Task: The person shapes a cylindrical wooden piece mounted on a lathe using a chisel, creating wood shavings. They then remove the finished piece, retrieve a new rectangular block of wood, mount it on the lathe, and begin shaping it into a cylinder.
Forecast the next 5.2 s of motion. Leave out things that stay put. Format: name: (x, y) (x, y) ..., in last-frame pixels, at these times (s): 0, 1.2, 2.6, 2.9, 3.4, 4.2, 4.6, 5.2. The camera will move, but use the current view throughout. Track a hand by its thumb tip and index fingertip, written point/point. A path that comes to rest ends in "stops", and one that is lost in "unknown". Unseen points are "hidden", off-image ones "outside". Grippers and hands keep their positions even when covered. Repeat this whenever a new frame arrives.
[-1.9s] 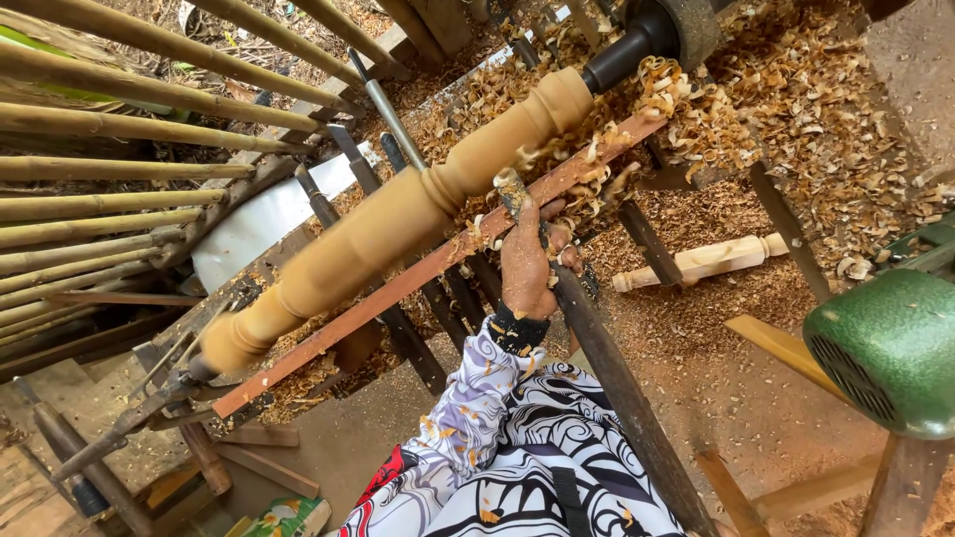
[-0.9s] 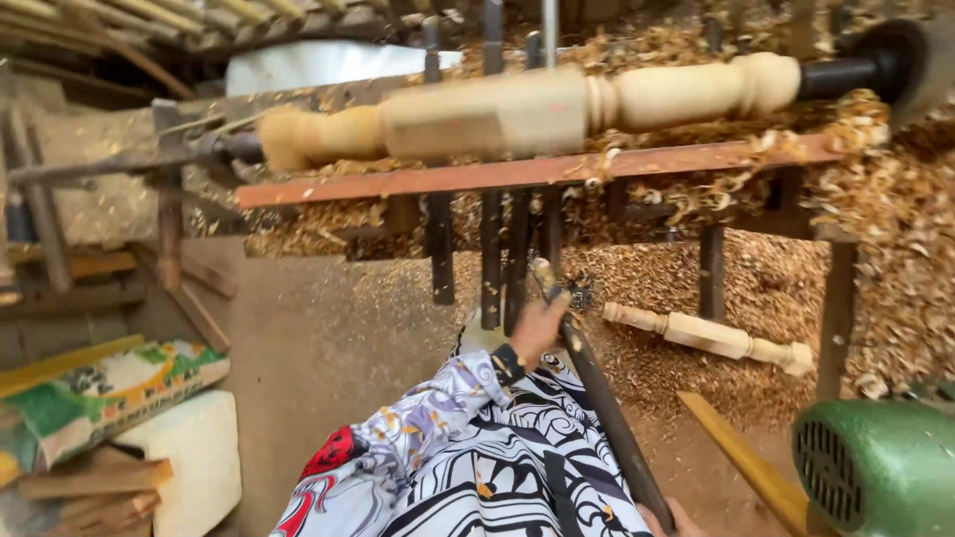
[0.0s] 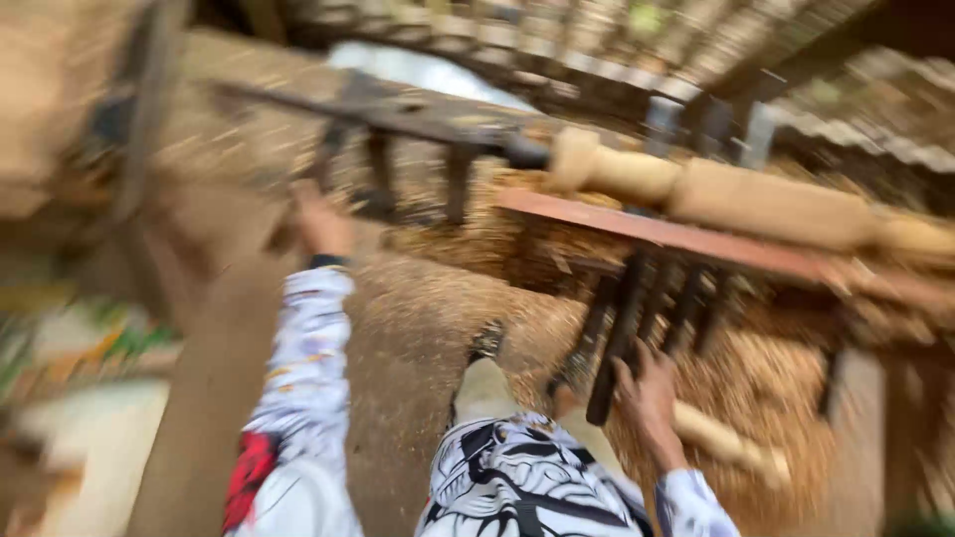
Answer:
wide flat chisel with wooden handle: (315, 179) outside outside outside outside outside outside outside
left hand: (341, 208)/(323, 194) (705, 426)/(698, 409) outside outside outside outside outside outside
right hand: (616, 361)/(639, 339) (791, 412)/(788, 364) (954, 432)/(919, 384) outside/(930, 381) outside/(942, 382) outside/(949, 385) stops

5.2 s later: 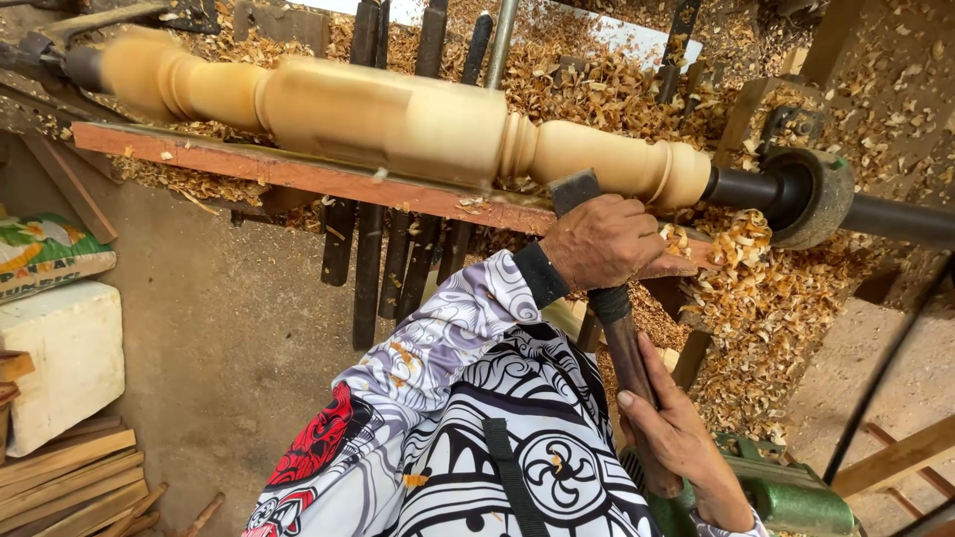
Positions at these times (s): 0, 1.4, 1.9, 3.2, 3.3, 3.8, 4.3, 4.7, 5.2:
left hand: (662, 259)/(639, 249) (676, 268)/(637, 256) (674, 270)/(638, 256) (675, 277)/(633, 262) (678, 279)/(633, 261) (682, 285)/(640, 264) (681, 289)/(641, 266) (685, 291)/(645, 269) (688, 294)/(646, 273)
right hand: (625, 398)/(639, 336) (618, 402)/(637, 340) (619, 404)/(641, 342) (616, 411)/(642, 350) (614, 411)/(642, 350) (611, 415)/(640, 355) (607, 418)/(640, 358) (604, 420)/(640, 360) (600, 423)/(641, 364)

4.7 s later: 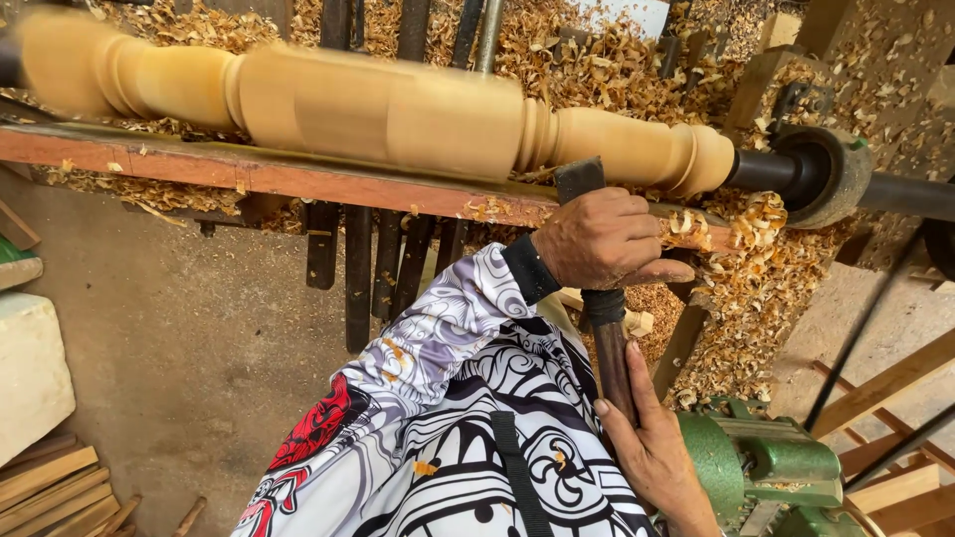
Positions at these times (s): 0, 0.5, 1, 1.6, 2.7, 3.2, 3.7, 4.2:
wide flat chisel with wooden handle: (604, 313) (607, 316) (608, 319) (612, 324) (615, 346) (574, 359) (507, 296) (517, 290)
left hand: (682, 278)/(639, 258) (685, 281)/(641, 262) (686, 281)/(643, 263) (694, 283)/(644, 269) (699, 299)/(647, 279) (600, 421)/(616, 349) (601, 299)/(557, 256) (629, 258)/(581, 241)
right hand: (603, 408)/(633, 344) (599, 411)/(634, 348) (599, 415)/(635, 352) (597, 422)/(639, 361) (590, 434)/(643, 370) (534, 411)/(577, 360) (462, 360)/(506, 308) (476, 364)/(517, 305)

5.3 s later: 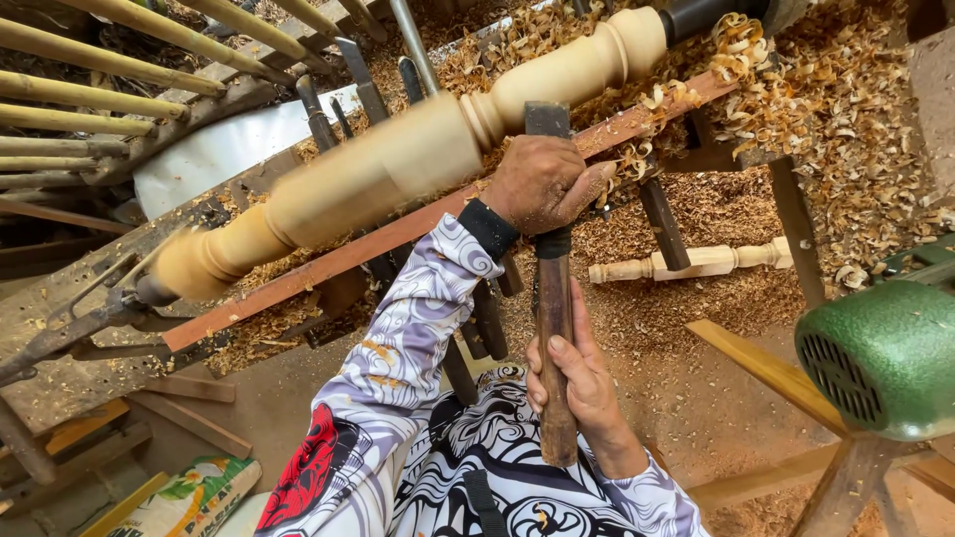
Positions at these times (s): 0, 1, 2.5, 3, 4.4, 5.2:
wide flat chisel with wooden handle: (554, 265) (563, 264) (571, 261) (572, 261) (567, 251) (566, 249)
left hand: (605, 170)/(578, 194) (610, 164)/(584, 187) (613, 166)/(577, 194) (606, 172)/(575, 194) (618, 163)/(586, 181) (620, 158)/(593, 179)
right hand: (557, 341)/(571, 281) (569, 342)/(582, 280) (575, 340)/(589, 279) (576, 339)/(589, 278) (565, 330)/(583, 270) (562, 327)/(582, 269)

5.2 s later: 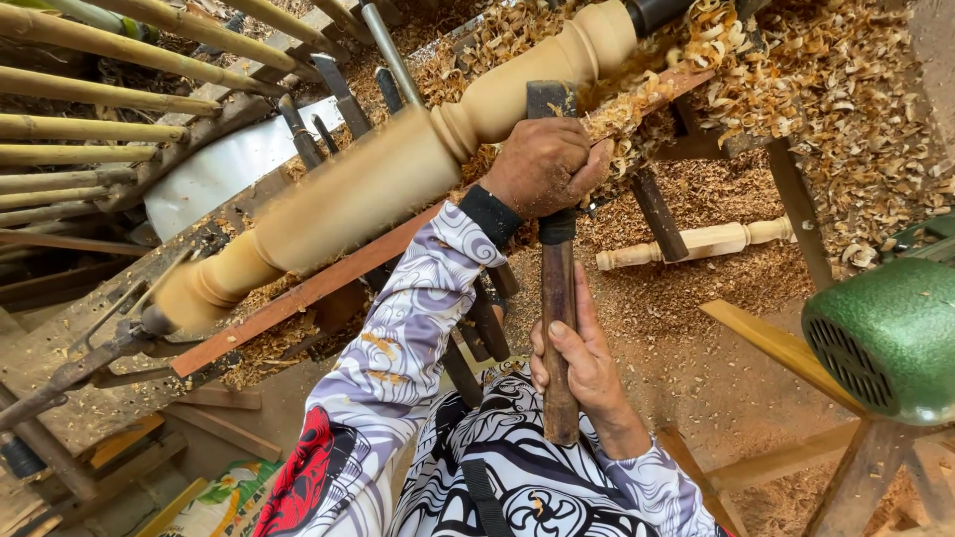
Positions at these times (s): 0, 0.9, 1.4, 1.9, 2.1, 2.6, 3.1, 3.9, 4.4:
wide flat chisel with wooden handle: (557, 248) (560, 246) (561, 247) (566, 250) (569, 251) (616, 291) outside (93, 478) (46, 414)
left hand: (605, 151)/(580, 175) (607, 153)/(577, 174) (608, 154)/(577, 176) (612, 155)/(580, 177) (615, 157)/(584, 179) (578, 384)/(567, 343) (399, 492)/(396, 461) (202, 416)/(191, 421) (168, 373)/(143, 379)
right hand: (556, 327)/(575, 267) (560, 328)/(578, 267) (560, 328)/(578, 266) (565, 328)/(581, 266) (566, 326)/(583, 265) (605, 342)/(640, 295) (412, 518)/(388, 482) (298, 480)/(300, 470) (254, 310)/(200, 269)

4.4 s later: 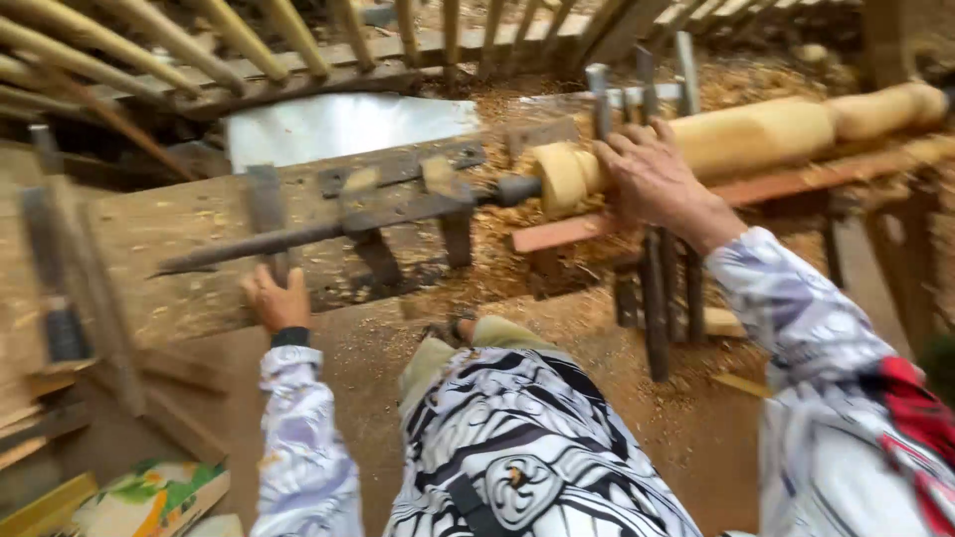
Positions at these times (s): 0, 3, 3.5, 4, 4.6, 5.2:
wide flat chisel with wooden handle: (273, 246) (349, 235) stops
large turned wooden leg: (746, 139) (733, 149) (805, 329) outside outside outside
right hand: (613, 212)/(603, 155) (625, 175)/(629, 152) unknown

